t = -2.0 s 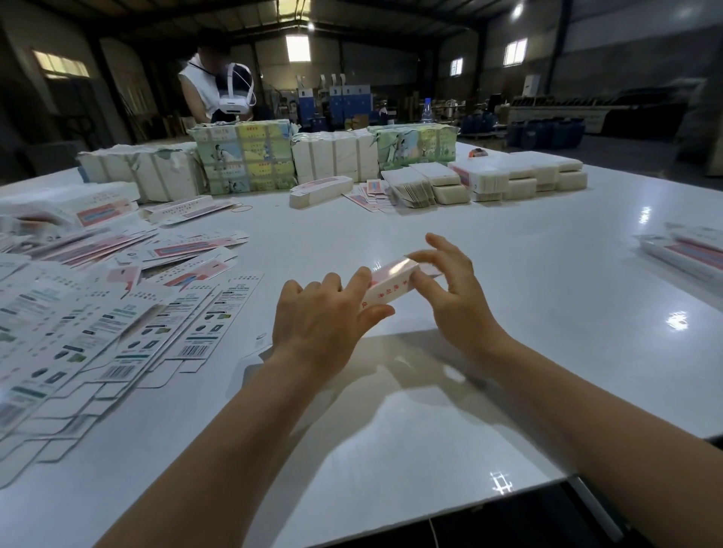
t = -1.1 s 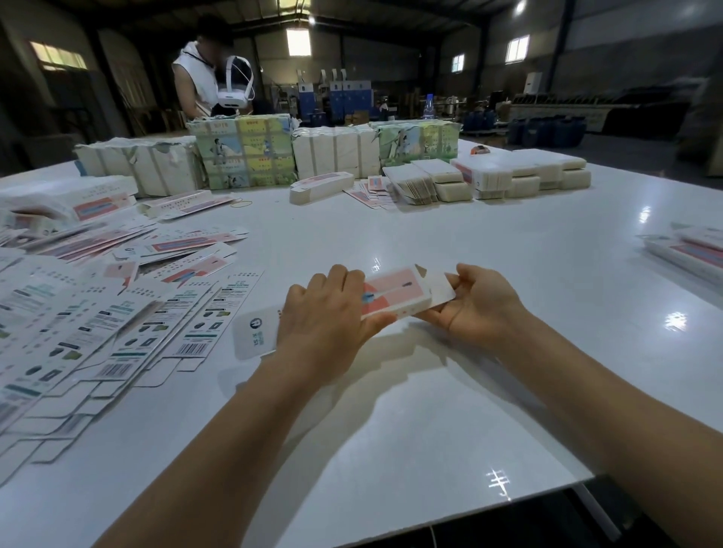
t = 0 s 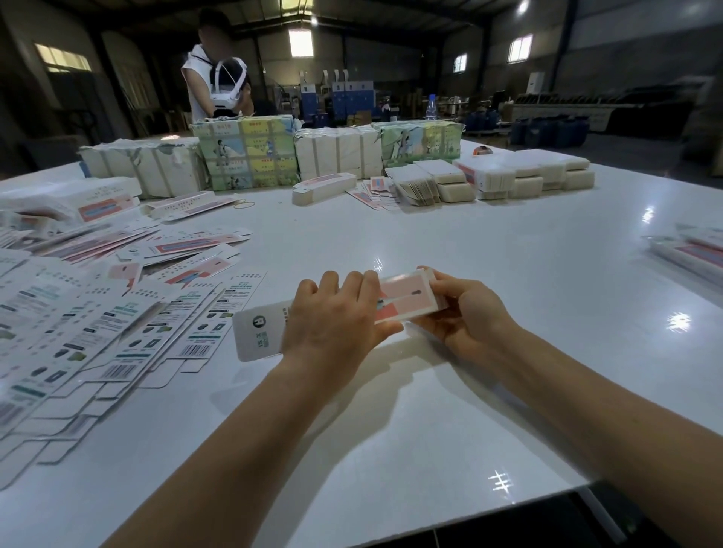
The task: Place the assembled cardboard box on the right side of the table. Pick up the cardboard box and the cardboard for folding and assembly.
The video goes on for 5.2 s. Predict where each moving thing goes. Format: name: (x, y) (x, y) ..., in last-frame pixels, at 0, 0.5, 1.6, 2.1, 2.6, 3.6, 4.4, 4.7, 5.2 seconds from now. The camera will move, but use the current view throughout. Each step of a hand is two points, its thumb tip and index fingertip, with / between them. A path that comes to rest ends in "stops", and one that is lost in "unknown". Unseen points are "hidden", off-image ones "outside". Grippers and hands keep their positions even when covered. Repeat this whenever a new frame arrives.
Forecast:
white and pink cardboard box: (367, 306) (368, 304) (562, 171) outside (713, 237) stops
white and pink cardboard box: hidden hidden hidden hidden hidden hidden (58, 315) (210, 270) (357, 304)
right hand: (424, 286)/(413, 274) (415, 287)/(405, 295) (625, 193)/(622, 163) outside (451, 243)/(443, 241) (382, 306)/(377, 321) (384, 309)/(375, 321) (384, 293)/(381, 304) (409, 265)/(399, 270)

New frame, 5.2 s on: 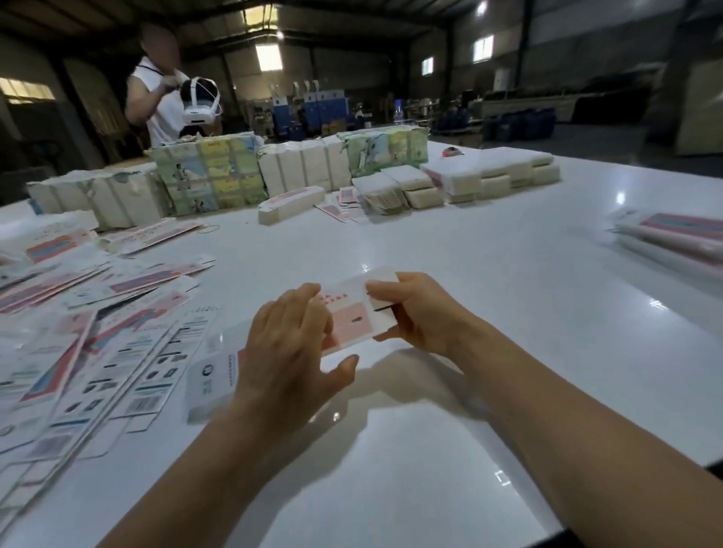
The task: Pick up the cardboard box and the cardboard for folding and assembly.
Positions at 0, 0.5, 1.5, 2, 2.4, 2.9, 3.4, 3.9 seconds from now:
white and pink cardboard box: (311, 333) (311, 336) (321, 320) (315, 310) (317, 315) (311, 320) (321, 327) (317, 330)
left hand: (343, 367)/(321, 335) (346, 365)/(314, 290) (345, 323)/(314, 279) (331, 311)/(300, 287) (337, 330)/(297, 279) (327, 325)/(294, 320) (341, 341)/(305, 313) (340, 350)/(300, 312)
right hand: (364, 286)/(354, 293) (357, 320)/(338, 301) (380, 274)/(379, 279) (349, 295)/(343, 289) (346, 297)/(340, 301) (345, 304)/(349, 255) (388, 290)/(350, 298) (352, 302)/(332, 308)

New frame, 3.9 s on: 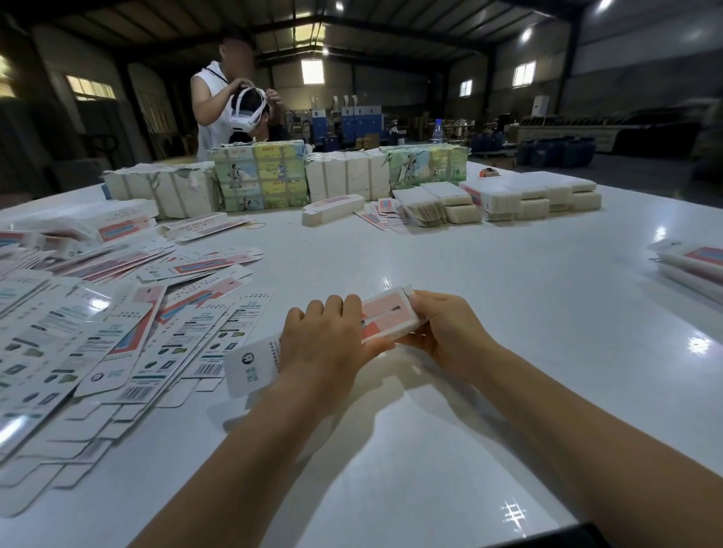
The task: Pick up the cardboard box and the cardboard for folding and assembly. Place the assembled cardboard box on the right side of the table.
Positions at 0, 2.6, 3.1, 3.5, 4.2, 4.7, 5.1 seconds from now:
white and pink cardboard box: (350, 330) (716, 241) stops
white and pink cardboard box: hidden hidden hidden hidden (68, 352) (336, 337) (362, 324)

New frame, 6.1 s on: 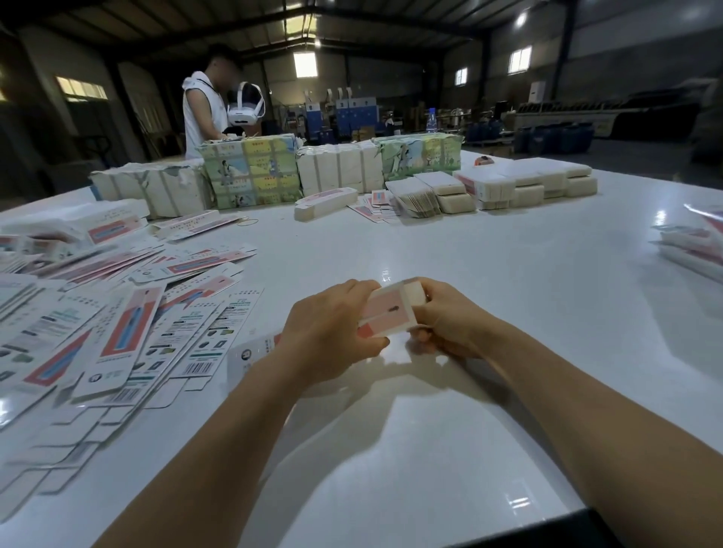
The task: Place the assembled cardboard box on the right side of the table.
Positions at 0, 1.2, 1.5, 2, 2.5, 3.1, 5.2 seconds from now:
white and pink cardboard box: (350, 323) (348, 295) (351, 298) (357, 316) (354, 317) (339, 327) hidden
left hand: (393, 335)/(384, 279) (371, 293)/(356, 284) (377, 296)/(359, 280) (388, 311)/(365, 270) (385, 313)/(362, 269) (386, 330)/(358, 286) unknown
right hand: (392, 318)/(388, 303) (393, 282)/(393, 242) (396, 282)/(391, 243) (433, 280)/(402, 288) (393, 292)/(378, 299) (395, 300)/(378, 304) unknown

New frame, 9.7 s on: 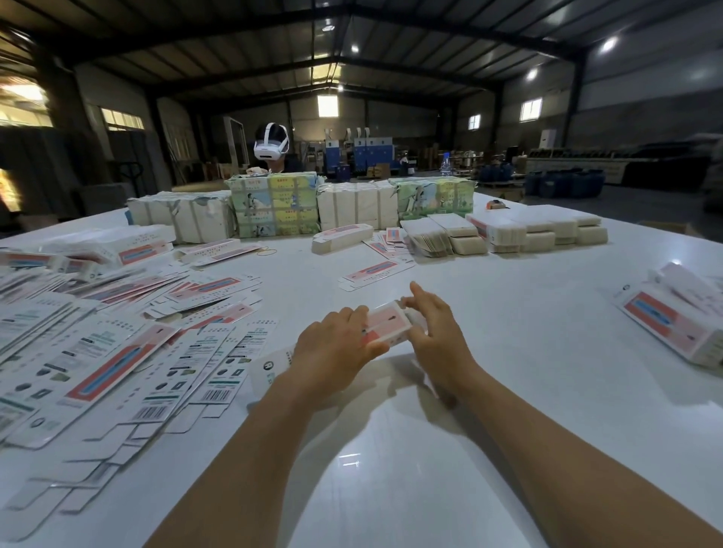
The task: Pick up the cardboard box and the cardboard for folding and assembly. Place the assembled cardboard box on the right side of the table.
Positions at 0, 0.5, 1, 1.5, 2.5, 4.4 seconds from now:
white and pink cardboard box: (359, 337) (359, 340) (355, 343) (357, 341) (353, 335) outside
left hand: (384, 332)/(364, 303) (391, 336)/(371, 308) (394, 339)/(372, 301) (396, 342)/(374, 303) (389, 334)/(368, 292) (359, 377)/(358, 371)
right hand: (410, 320)/(411, 279) (440, 310)/(431, 305) (403, 324)/(397, 312) (413, 328)/(397, 331) (404, 314)/(385, 321) outside

